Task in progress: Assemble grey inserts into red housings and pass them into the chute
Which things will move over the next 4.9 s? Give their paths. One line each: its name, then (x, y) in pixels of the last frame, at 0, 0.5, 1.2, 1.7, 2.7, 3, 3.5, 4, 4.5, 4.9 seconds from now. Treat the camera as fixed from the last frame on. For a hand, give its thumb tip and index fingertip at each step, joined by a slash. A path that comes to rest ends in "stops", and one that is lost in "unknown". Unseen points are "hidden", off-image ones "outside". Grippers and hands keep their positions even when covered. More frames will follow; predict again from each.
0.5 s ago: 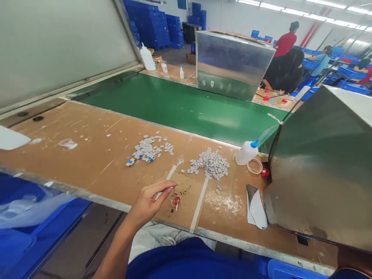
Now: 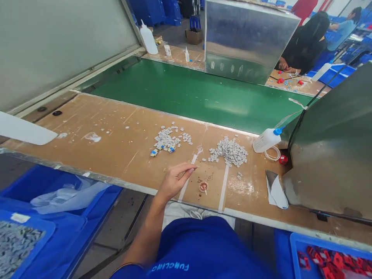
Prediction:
red toy housing: hidden hidden hidden (192, 145) (182, 182) (182, 181) (183, 185) (184, 188) (186, 189) (183, 185)
thin white glue applicator stick: (205, 191) (205, 191) (205, 191) (205, 191) (204, 189) (207, 186) (211, 186) (188, 188) (189, 188) (202, 188)
left hand: (193, 169)/(198, 169) (168, 174)/(175, 174) (181, 156)/(187, 150) (192, 150)/(195, 146) (188, 190)/(189, 180) (184, 186)/(190, 178) (182, 189)/(184, 182) (189, 193)/(190, 183) (190, 193)/(191, 183) (187, 190)/(189, 176)

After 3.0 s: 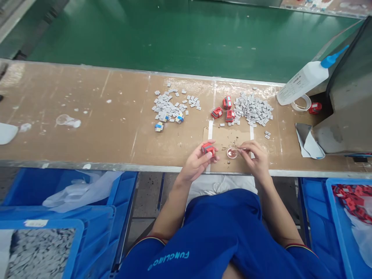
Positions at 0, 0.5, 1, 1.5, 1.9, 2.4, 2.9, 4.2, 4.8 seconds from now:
red toy housing: (208, 149) (211, 154) (212, 156) (213, 157) (209, 154) (210, 153) (211, 154) (218, 159) (216, 160)
thin white glue applicator stick: (237, 150) (240, 150) (223, 155) (222, 155) (233, 154) stops
small grey insert: hidden hidden hidden hidden hidden hidden (253, 122) (221, 158) (218, 159)
left hand: (214, 154)/(215, 144) (212, 157)/(209, 150) (220, 160)/(215, 151) (221, 161)/(217, 150) (215, 158)/(212, 143) (215, 158)/(212, 144) (216, 161)/(212, 146) (221, 167)/(221, 150) (218, 168)/(222, 152)
right hand: (240, 149)/(237, 150) (246, 148)/(244, 148) (228, 159)/(222, 155) (228, 159)/(222, 155) (236, 156)/(233, 147) (258, 128)/(255, 128) (252, 126)/(250, 128) (227, 163)/(220, 161) (224, 165)/(220, 166)

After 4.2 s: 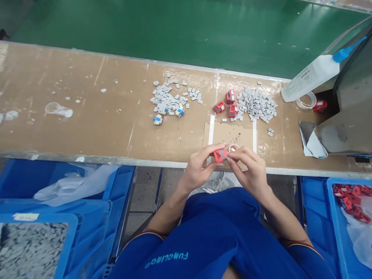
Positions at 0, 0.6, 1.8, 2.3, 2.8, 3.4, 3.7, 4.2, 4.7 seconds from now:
red toy housing: (220, 155) (218, 156) (339, 163) outside hidden hidden hidden hidden hidden
red toy housing: (219, 107) (219, 107) (219, 107) (215, 114) (210, 122) (210, 148) (213, 151) stops
thin white glue applicator stick: (238, 152) (238, 152) (238, 152) (238, 152) (238, 152) (238, 147) (241, 147) (232, 152) (222, 151)
small grey insert: (223, 154) (220, 155) (342, 165) hidden hidden hidden hidden hidden hidden
left hand: (222, 163)/(224, 146) (219, 165)/(224, 148) (246, 115)/(250, 94) unknown
right hand: (230, 159)/(223, 158) (226, 162)/(222, 162) (345, 169)/(340, 175) outside (292, 164)/(289, 154) (240, 147)/(236, 146) (245, 147)/(242, 147) (237, 157)/(237, 152) (224, 153)/(221, 151)

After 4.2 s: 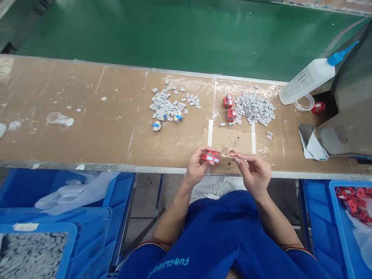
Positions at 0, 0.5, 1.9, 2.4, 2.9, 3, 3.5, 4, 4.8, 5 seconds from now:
red toy housing: (211, 157) (211, 158) (212, 156) (213, 157) (221, 160) (222, 159) (221, 160) (222, 164) (257, 161) (344, 167)
thin white glue applicator stick: (230, 157) (221, 156) (238, 156) stops
small grey insert: hidden hidden (250, 126) (248, 138) (226, 159) (227, 159) (224, 159) (225, 163) (259, 160) (346, 168)
left hand: (216, 162)/(214, 152) (215, 164)/(214, 153) (215, 162)/(214, 146) (216, 165)/(216, 148) (226, 167)/(225, 149) (226, 166)/(225, 149) (224, 168)/(225, 150) (224, 170)/(230, 156) (257, 171)/(272, 151) (273, 135)/(281, 120)
right hand: (236, 162)/(236, 158) (223, 159)/(220, 157) (255, 133)/(249, 134) (249, 140)/(245, 141) (233, 159)/(229, 162) (232, 159)/(229, 165) (230, 163)/(226, 163) (230, 166)/(228, 171) (263, 165)/(263, 173) (351, 178)/(354, 183)

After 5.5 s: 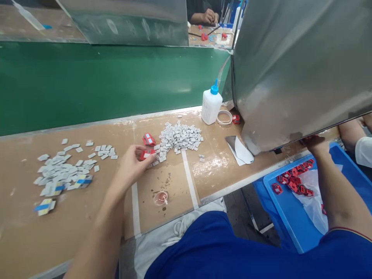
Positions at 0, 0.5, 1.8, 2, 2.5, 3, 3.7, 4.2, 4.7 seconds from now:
red toy housing: (145, 154) (94, 204) (135, 214) (136, 214) (138, 214) (137, 214) (135, 214) (130, 217) (123, 227)
thin white glue applicator stick: (164, 201) (164, 201) (159, 198) (160, 197) (151, 207) (139, 214) (162, 206) stops
small grey insert: hidden hidden hidden hidden hidden hidden hidden (167, 161) (122, 228)
left hand: (156, 155)/(147, 152) (103, 200)/(108, 186) (136, 223)/(136, 204) (140, 222)/(141, 202) (143, 222)/(140, 205) (145, 220)/(141, 206) (138, 221)/(138, 205) (132, 226)/(136, 206) (132, 234)/(132, 208)

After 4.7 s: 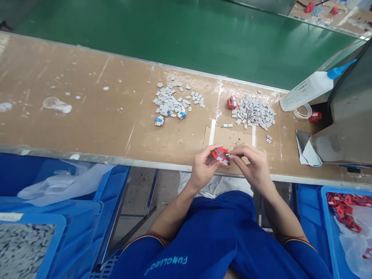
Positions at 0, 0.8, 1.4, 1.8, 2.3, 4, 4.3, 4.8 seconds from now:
red toy housing: (232, 102) (232, 102) (232, 102) (232, 102) (232, 102) (208, 123) (205, 133) (214, 149)
small grey insert: (227, 156) (226, 155) (223, 158) (222, 155) (219, 157) hidden hidden hidden
left hand: (228, 164)/(222, 147) (231, 163)/(228, 148) (223, 164)/(228, 151) (222, 164)/(227, 150) (220, 166)/(224, 149) (209, 118)/(210, 112) (213, 138)/(207, 129) (216, 144)/(214, 143)
right hand: (230, 156)/(228, 159) (233, 160)/(224, 157) (228, 160)/(225, 163) (226, 159)/(225, 166) (225, 160)/(224, 166) (315, 175)/(312, 170) (243, 163)/(242, 151) (239, 152)/(235, 151)

